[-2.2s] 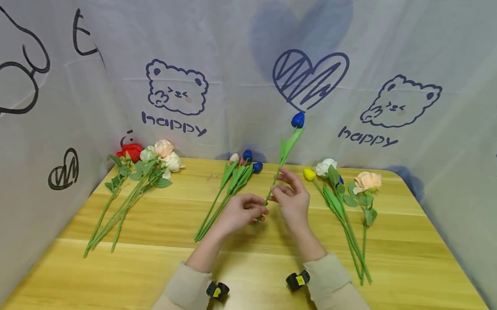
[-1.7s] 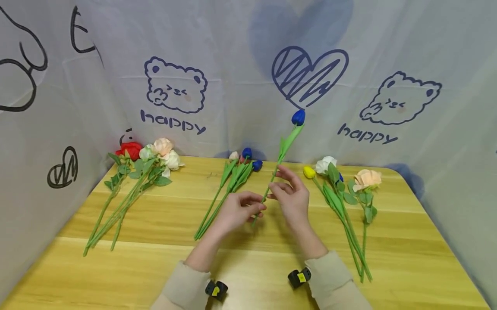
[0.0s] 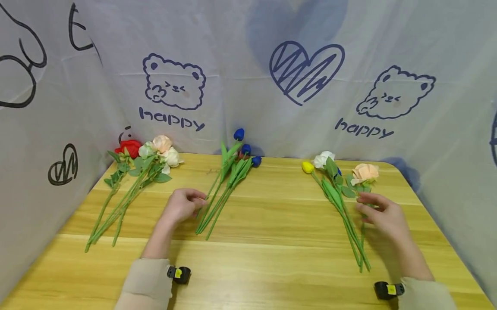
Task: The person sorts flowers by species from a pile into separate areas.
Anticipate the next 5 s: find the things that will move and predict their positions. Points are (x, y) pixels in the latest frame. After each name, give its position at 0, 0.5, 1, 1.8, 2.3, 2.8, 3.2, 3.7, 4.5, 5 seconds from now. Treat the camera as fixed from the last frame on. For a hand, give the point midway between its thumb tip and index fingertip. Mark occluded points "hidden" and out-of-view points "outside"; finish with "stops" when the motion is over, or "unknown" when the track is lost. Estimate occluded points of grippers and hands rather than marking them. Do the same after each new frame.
blue tulip: (222, 170) (222, 178) stops
white rose: (338, 191) (338, 191) (338, 191) (339, 190) (340, 177) (327, 172) (308, 171) (291, 157) (289, 157) (284, 159)
left hand: (207, 197) (209, 208) (210, 209) (211, 207) (221, 193) (258, 197) (274, 213) (270, 207) stops
right hand: (349, 196) (346, 207) (338, 207) (339, 205) (336, 192) (319, 187) (299, 185) (280, 176) (278, 178) (275, 178)

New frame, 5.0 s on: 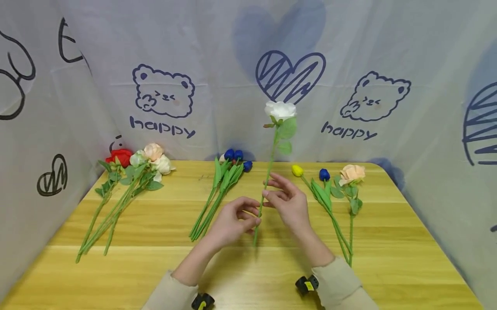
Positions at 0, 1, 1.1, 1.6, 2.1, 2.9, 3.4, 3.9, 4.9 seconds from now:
white rose: (271, 161) (185, 161) (173, 161) (129, 164) (119, 174) (123, 183) stops
peach rose: (353, 207) (353, 207) (353, 207) (353, 207) (353, 207) (344, 200) (347, 202) (348, 194) (298, 171)
left hand: (258, 210) (181, 203) (170, 202) (124, 204) (106, 210) (109, 218) (109, 216) (115, 203) (224, 185)
right hand: (265, 181) (327, 194) (335, 198) (352, 216) (343, 217) (344, 215) (346, 213) (347, 207) (303, 186)

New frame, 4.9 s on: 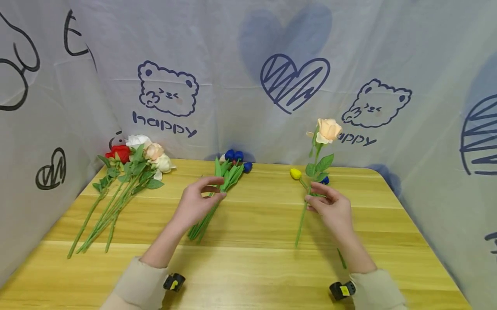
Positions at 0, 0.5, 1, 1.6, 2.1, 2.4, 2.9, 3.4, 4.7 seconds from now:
peach rose: (312, 175) (289, 170) (280, 174) (280, 174) (278, 172) (273, 171) (236, 159) (176, 159) (110, 178)
left hand: (225, 185) (268, 198) (265, 204) (264, 207) (263, 207) (256, 205) (222, 196) (168, 190) (104, 209)
right hand: (304, 189) (280, 183) (272, 187) (270, 187) (270, 186) (274, 187) (304, 189) (326, 201) (320, 211)

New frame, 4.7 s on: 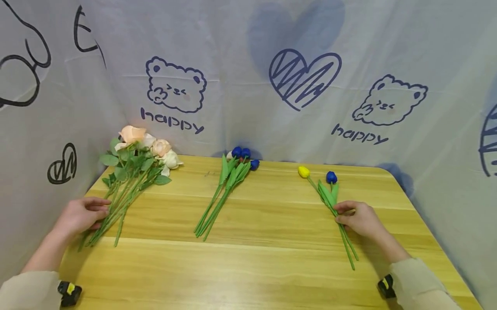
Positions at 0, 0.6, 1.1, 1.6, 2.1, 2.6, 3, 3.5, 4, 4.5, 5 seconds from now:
yellow tulip: (328, 206) (328, 206) (341, 210) (343, 198) (333, 178) (297, 168) (287, 167) (284, 169) (285, 166) (257, 166) (223, 169)
left hand: (114, 205) (114, 205) (123, 195) (160, 184) (222, 181) (266, 191) (268, 199) (268, 200) (266, 199) (242, 195) (210, 191)
right hand: (328, 211) (328, 211) (334, 210) (337, 203) (320, 189) (287, 179) (277, 178) (275, 179) (275, 180) (296, 186) (332, 199)

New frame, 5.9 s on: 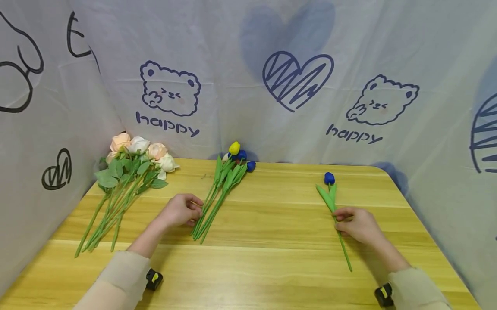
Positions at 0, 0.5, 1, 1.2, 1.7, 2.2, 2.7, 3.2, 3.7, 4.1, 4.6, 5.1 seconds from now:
blue tulip: (334, 214) (334, 214) (337, 216) (340, 215) (330, 198) (300, 179) (277, 178) (277, 179) (245, 174) (227, 175) (222, 180) (221, 182)
left hand: (204, 207) (204, 208) (203, 206) (204, 202) (219, 188) (259, 193) (262, 200) (259, 203) (238, 196) (222, 198) (215, 204) (215, 206)
right hand: (327, 217) (328, 217) (331, 217) (333, 214) (320, 197) (288, 183) (268, 182) (266, 183) (243, 177) (229, 177) (223, 183) (221, 185)

